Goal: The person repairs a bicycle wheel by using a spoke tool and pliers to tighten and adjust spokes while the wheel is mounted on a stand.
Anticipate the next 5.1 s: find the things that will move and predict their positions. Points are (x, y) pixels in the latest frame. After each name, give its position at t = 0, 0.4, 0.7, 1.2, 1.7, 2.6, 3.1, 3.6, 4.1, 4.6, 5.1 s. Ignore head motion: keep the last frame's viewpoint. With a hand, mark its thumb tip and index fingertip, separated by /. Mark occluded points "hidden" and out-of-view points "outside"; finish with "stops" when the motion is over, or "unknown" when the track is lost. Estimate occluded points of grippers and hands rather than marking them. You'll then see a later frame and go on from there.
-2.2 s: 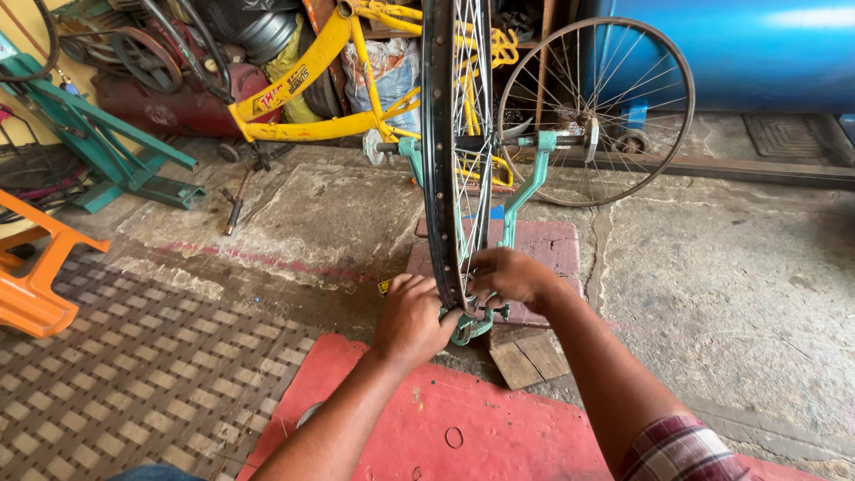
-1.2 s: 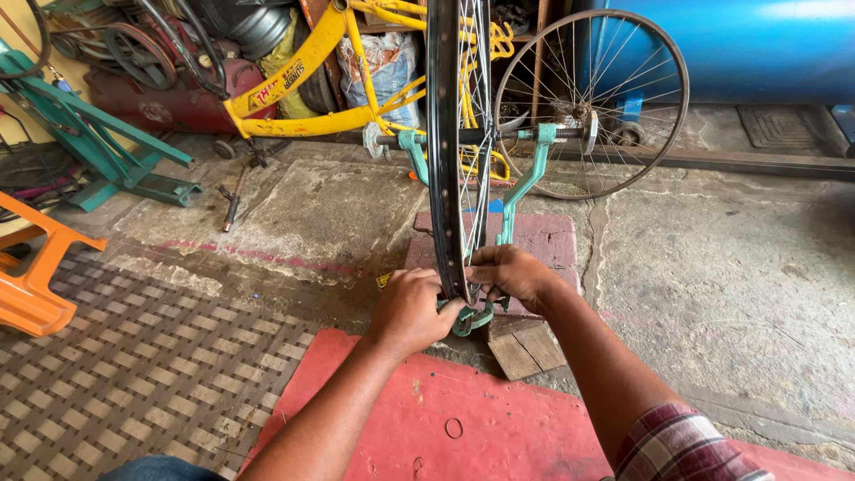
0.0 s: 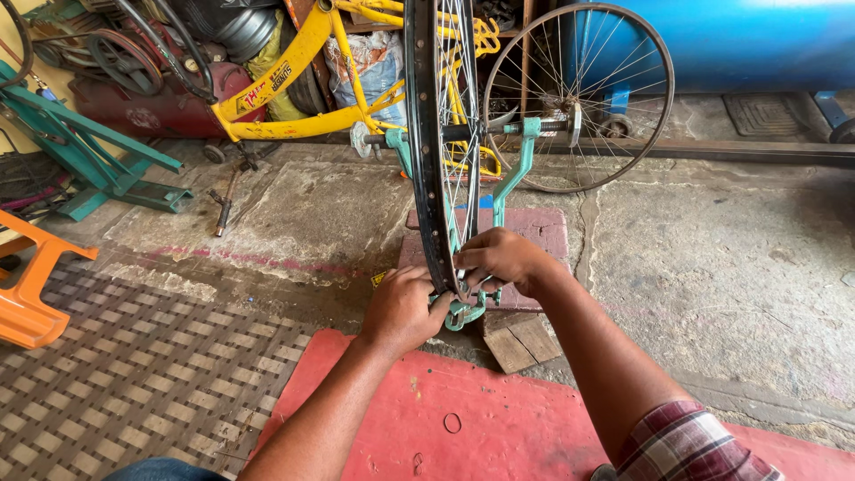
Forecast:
round metal spoke key: (466, 277) (466, 281) (466, 280) (481, 252) (461, 279) (465, 270) (464, 260) (464, 286) (466, 283) (463, 285) (473, 261)
left hand: (451, 296)/(450, 295) (452, 299)/(449, 280) (451, 294)/(446, 273) (441, 283)/(440, 278) (447, 288)/(437, 294) (443, 289)/(443, 275) (449, 291)/(443, 287) (451, 299)/(440, 299) (456, 296)/(445, 279) (445, 292)/(437, 284) (448, 292)/(442, 295)
right hand: (457, 260)/(457, 263) (470, 271)/(455, 261) (464, 272)/(456, 260) (487, 244)/(483, 241) (449, 249)/(455, 252) (469, 257)/(457, 250) (476, 250)/(465, 244) (454, 266)/(467, 273) (458, 272)/(451, 266) (462, 268)/(452, 265) (474, 248)/(472, 246)

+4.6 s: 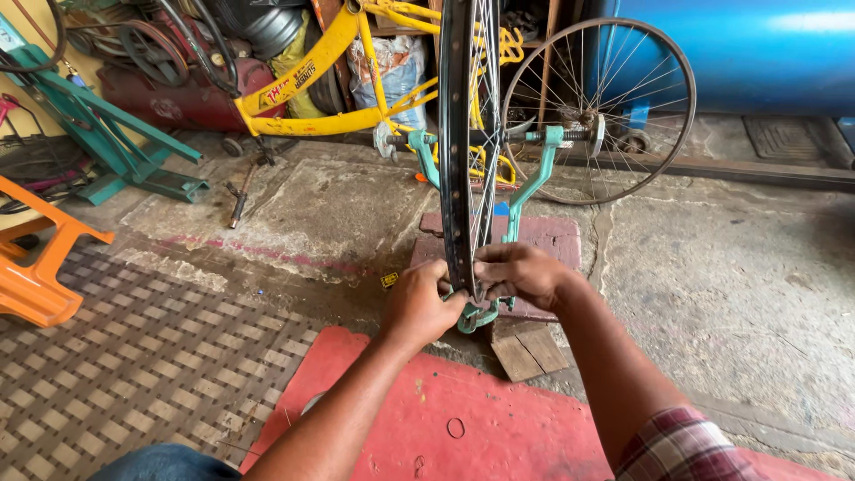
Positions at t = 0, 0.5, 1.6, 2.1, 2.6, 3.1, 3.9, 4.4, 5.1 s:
round metal spoke key: (480, 287) (490, 264) (479, 281) (479, 287) (489, 258) (481, 283) (482, 285) (484, 270) (481, 286)
left hand: (462, 292)/(455, 283) (466, 292)/(459, 295) (466, 293)/(458, 297) (467, 295)/(459, 300) (466, 296)/(456, 299) (468, 295)/(457, 301) (468, 300)/(466, 291) (462, 288)/(462, 275) (463, 287)/(458, 280)
right hand: (479, 270)/(469, 266) (493, 250)/(489, 249) (470, 266)/(485, 271) (473, 274)/(471, 267) (493, 244)/(490, 241) (477, 270)/(481, 267) (475, 271)/(470, 267) (484, 260)/(482, 259) (473, 268)/(482, 272)

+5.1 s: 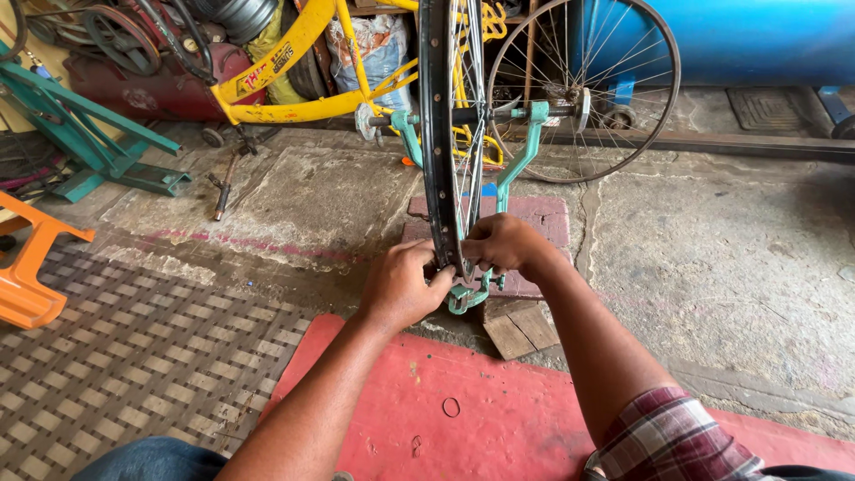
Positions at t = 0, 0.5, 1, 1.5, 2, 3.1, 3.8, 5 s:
black-rimmed spoked bicycle wheel: (452, 116) (448, 115) (440, 109) (433, 96) (437, 95) (476, 119) (458, 122) (466, 118)
left hand: (450, 268)/(446, 262) (446, 263)/(440, 258) (412, 156)/(411, 168) (428, 118)/(426, 137) (426, 125)/(422, 144) (438, 125)/(438, 105) (440, 165)/(430, 171) (421, 273)/(415, 249)
right hand: (460, 249)/(470, 254) (467, 247)/(463, 244) (514, 120)/(507, 112) (519, 130)/(530, 89) (520, 125)/(533, 77) (494, 121)/(492, 100) (511, 272)/(522, 262) (490, 275)/(498, 265)

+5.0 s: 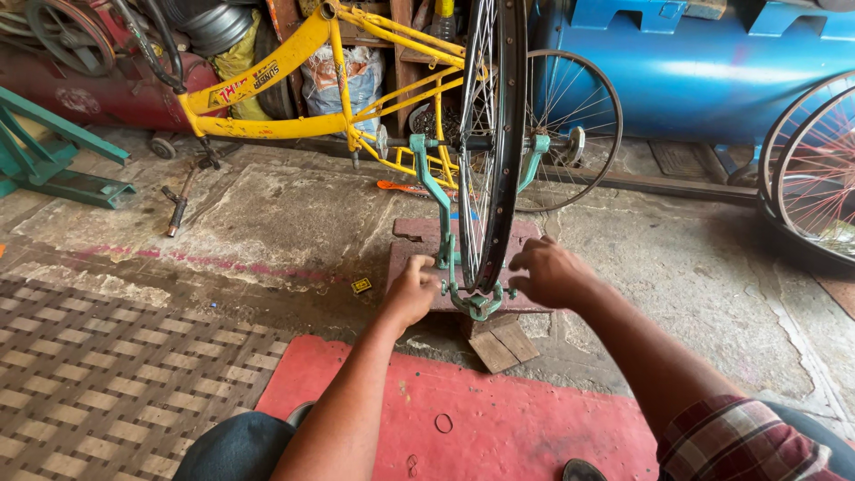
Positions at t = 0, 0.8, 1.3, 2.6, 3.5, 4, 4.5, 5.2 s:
left hand: (438, 282)/(429, 260) (451, 290)/(444, 268) (448, 292)/(448, 267) (442, 175)/(441, 161) (452, 149)/(449, 149) (449, 150)/(446, 147) (446, 148)/(447, 145) (465, 205)/(455, 204)
right hand: (509, 282)/(512, 274) (534, 162)/(534, 178) (527, 277)/(523, 276) (535, 140)/(537, 123) (521, 149)/(511, 146) (508, 137)/(509, 137) (506, 161)/(508, 161) (546, 122)/(551, 101)

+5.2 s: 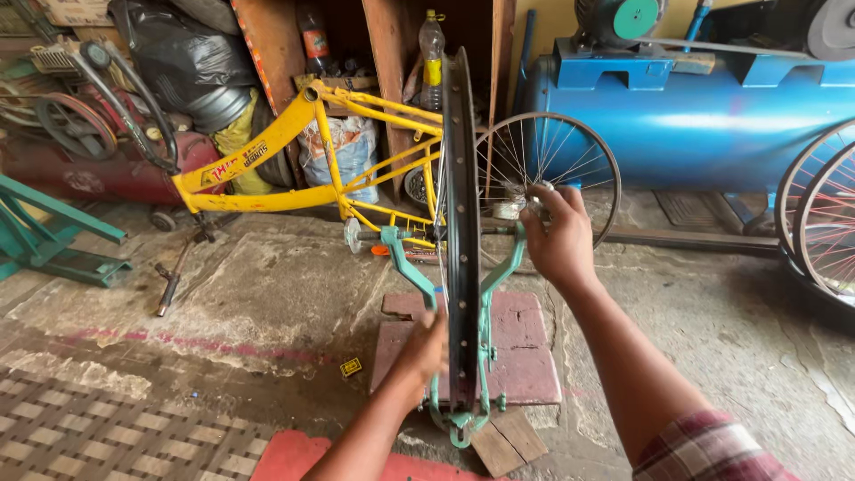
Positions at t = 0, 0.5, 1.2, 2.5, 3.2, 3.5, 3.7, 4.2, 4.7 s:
black-rimmed spoked bicycle wheel: (460, 234) (465, 237) (525, 247) hidden hidden hidden hidden hidden hidden
left hand: (444, 306)/(437, 299) (458, 268)/(469, 263) (758, 217)/(735, 171) unknown
right hand: (528, 214)/(532, 191) (523, 228)/(524, 205) (831, 129)/(839, 89) unknown

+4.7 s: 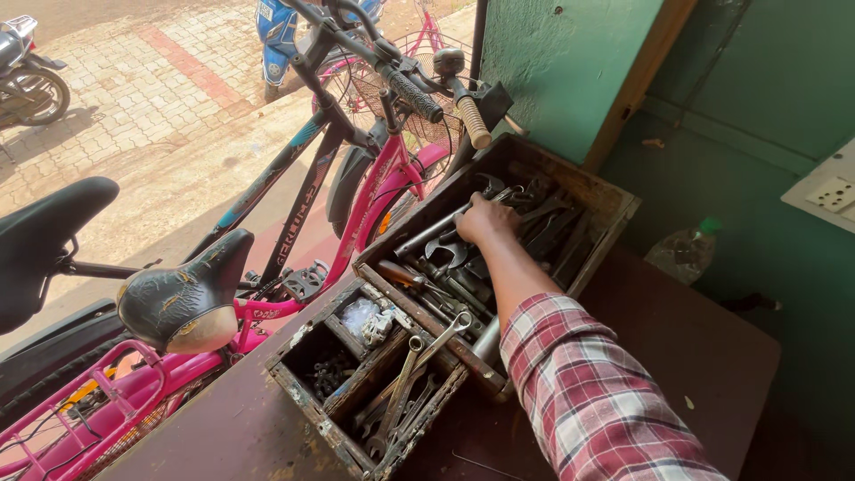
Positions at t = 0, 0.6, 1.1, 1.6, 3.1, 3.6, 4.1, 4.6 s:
round metal spoke key: hidden (389, 446) (390, 468) (403, 443) (360, 414) stops
groove-joint pliers with red and black handles: (508, 214) (478, 169) (485, 171) (474, 157) (459, 338) (529, 403) outside outside
left hand: (426, 457)/(415, 441) (419, 452)/(408, 436) (422, 461)/(409, 445) (416, 453)/(402, 438) (430, 303)/(387, 331) (443, 333)/(403, 308) (320, 443)/(319, 423) outside
right hand: (457, 212)/(476, 200) (458, 182)/(483, 180) (460, 185)/(491, 178) (466, 170)/(494, 154) (447, 355)/(470, 330) (482, 376)/(511, 354) (362, 442)/(363, 397) (343, 359)/(333, 350)

